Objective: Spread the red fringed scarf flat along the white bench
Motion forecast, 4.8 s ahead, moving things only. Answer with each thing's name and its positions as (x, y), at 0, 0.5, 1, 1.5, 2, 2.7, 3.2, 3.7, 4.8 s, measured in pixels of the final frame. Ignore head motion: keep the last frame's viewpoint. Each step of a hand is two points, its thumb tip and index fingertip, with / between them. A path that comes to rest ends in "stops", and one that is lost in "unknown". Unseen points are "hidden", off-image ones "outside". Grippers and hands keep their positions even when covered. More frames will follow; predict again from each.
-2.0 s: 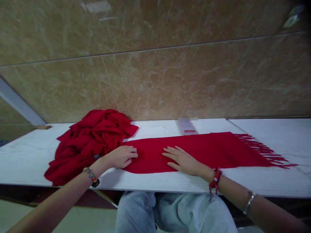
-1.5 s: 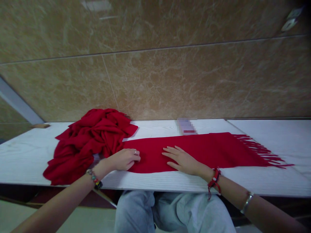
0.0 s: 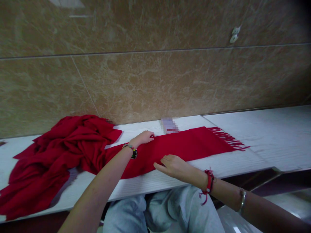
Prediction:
red fringed scarf: (151, 153) (155, 144) (181, 132) (177, 150) (180, 149) (180, 152) (178, 152) (178, 154) (156, 154)
left hand: (153, 139)/(154, 139) (156, 127)/(158, 124) (192, 105)/(193, 103) (199, 124)/(203, 124) (206, 121)/(207, 116) (205, 122)/(207, 120) (201, 124)/(205, 122) (202, 128)/(202, 123) (153, 162)/(151, 146)
right hand: (162, 167)/(155, 165) (171, 154)/(170, 155) (227, 124)/(225, 128) (231, 143)/(224, 142) (234, 141)/(226, 131) (235, 145)/(223, 143) (211, 139)/(209, 132) (211, 141)/(209, 133) (153, 147)/(151, 136)

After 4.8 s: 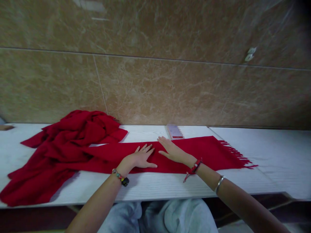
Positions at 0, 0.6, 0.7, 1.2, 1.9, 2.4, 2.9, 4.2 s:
red fringed scarf: (160, 159) (153, 157) (153, 157) (155, 156) (162, 150) (160, 152) (162, 150) (163, 151)
left hand: (157, 167)/(155, 150) (112, 164)/(115, 163) (115, 162)/(119, 159) (129, 149)/(131, 148) (155, 162)/(164, 161) (179, 161)/(181, 158) (195, 157)/(201, 155) (206, 160)/(210, 152)
right hand: (158, 152)/(157, 140) (158, 155)/(154, 148) (158, 156)/(153, 149) (164, 156)/(157, 151) (191, 162)/(183, 150) (206, 154)/(203, 156) (227, 163)/(223, 161) (225, 156)/(220, 153)

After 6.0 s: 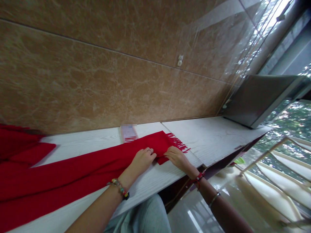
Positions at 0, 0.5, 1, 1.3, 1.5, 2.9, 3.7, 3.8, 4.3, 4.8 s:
red fringed scarf: (107, 166) (110, 163) (114, 158) (115, 156) (113, 156) (104, 164) (105, 161) (107, 160) (105, 162) (104, 161)
left hand: (153, 158)/(154, 158) (160, 159)/(163, 159) (157, 150)/(160, 147) (156, 157)/(160, 146) (150, 157)/(153, 147) (147, 172)/(152, 164) (130, 161)/(135, 161) (130, 161)/(134, 160) (129, 161)/(132, 161) (132, 173)/(137, 164)
right hand: (166, 155)/(163, 156) (167, 158)/(163, 159) (167, 158)/(164, 160) (167, 157)/(164, 160) (169, 157)/(165, 159) (157, 153)/(153, 144) (150, 164)/(145, 149) (150, 167)/(144, 151) (154, 160)/(144, 155) (153, 163)/(143, 157)

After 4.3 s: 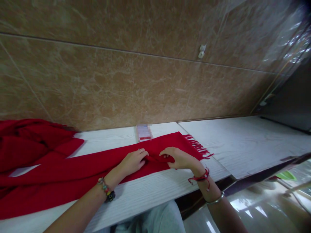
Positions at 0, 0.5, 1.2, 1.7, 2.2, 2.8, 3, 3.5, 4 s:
red fringed scarf: (121, 159) (121, 158) (120, 159) (122, 160) (124, 160) (125, 160) (126, 157) (128, 156) (129, 155)
left hand: (144, 160)/(147, 161) (146, 173)/(151, 164) (153, 168)/(154, 153) (153, 162)/(155, 162) (153, 165)/(157, 166) (164, 170)/(168, 166) (172, 160)/(176, 160) (167, 151)/(170, 149) (172, 150)/(174, 149)
right hand: (169, 163)/(159, 156) (168, 165)/(158, 158) (166, 153)/(162, 154) (174, 156)/(170, 156) (177, 158)/(173, 159) (181, 160)/(175, 162) (181, 160)/(177, 162) stops

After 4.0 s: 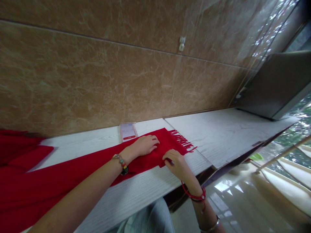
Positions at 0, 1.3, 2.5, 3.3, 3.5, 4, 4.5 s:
red fringed scarf: (108, 161) (107, 164) (91, 174) (94, 171) (95, 171) (91, 173) (89, 172)
left hand: (157, 148)/(159, 147) (161, 154)/(166, 151) (130, 176)/(133, 172) (131, 165)/(131, 164) (131, 167)/(132, 166) (124, 175)/(127, 170) (117, 179)/(119, 174)
right hand: (167, 159)/(163, 162) (172, 157)/(167, 159) (148, 164)/(143, 164) (140, 164)/(139, 165) (140, 164)/(138, 165) (140, 165)/(138, 166) (132, 170)/(132, 171)

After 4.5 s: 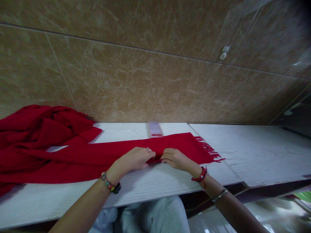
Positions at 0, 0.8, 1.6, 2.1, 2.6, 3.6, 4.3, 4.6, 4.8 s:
red fringed scarf: (129, 152) (126, 150) (124, 152) (125, 152) (129, 159) (129, 158) (130, 155) stops
left hand: (149, 163)/(151, 160) (144, 163)/(145, 160) (142, 162)/(141, 163) (144, 169)/(144, 167) (145, 148)/(147, 146) (159, 145)/(161, 145) (163, 151)/(168, 148) stops
right hand: (161, 160)/(160, 161) (153, 159)/(153, 160) (151, 161)/(151, 160) (155, 170)/(153, 171) (154, 171)/(151, 170) (156, 170)/(149, 169) (180, 160)/(172, 158) (179, 162)/(176, 164) (179, 163)/(176, 164)

